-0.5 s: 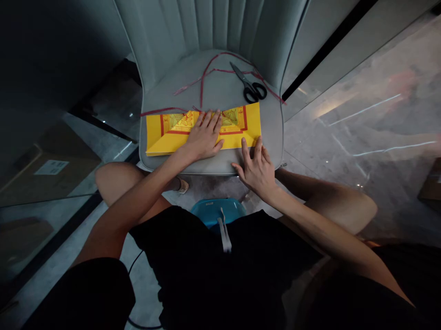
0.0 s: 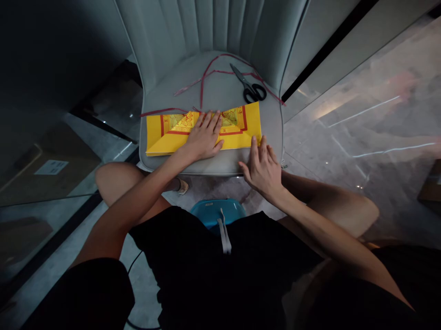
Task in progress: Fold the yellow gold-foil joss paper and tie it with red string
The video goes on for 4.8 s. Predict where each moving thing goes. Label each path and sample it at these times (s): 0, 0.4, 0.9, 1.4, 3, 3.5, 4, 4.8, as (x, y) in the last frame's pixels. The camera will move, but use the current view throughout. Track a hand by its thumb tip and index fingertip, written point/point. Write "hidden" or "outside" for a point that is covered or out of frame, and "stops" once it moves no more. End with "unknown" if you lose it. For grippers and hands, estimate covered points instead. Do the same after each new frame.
left hand: (222, 141)/(223, 117) (222, 141)/(222, 117) (223, 141)/(223, 117) (240, 168)/(248, 164) unknown
right hand: (237, 161)/(249, 137) (252, 132)/(254, 141) (250, 139)/(256, 147) (227, 128)/(245, 139) (151, 137)/(170, 148) (181, 117)/(182, 120) (186, 153)/(181, 145) (193, 155)/(195, 136)

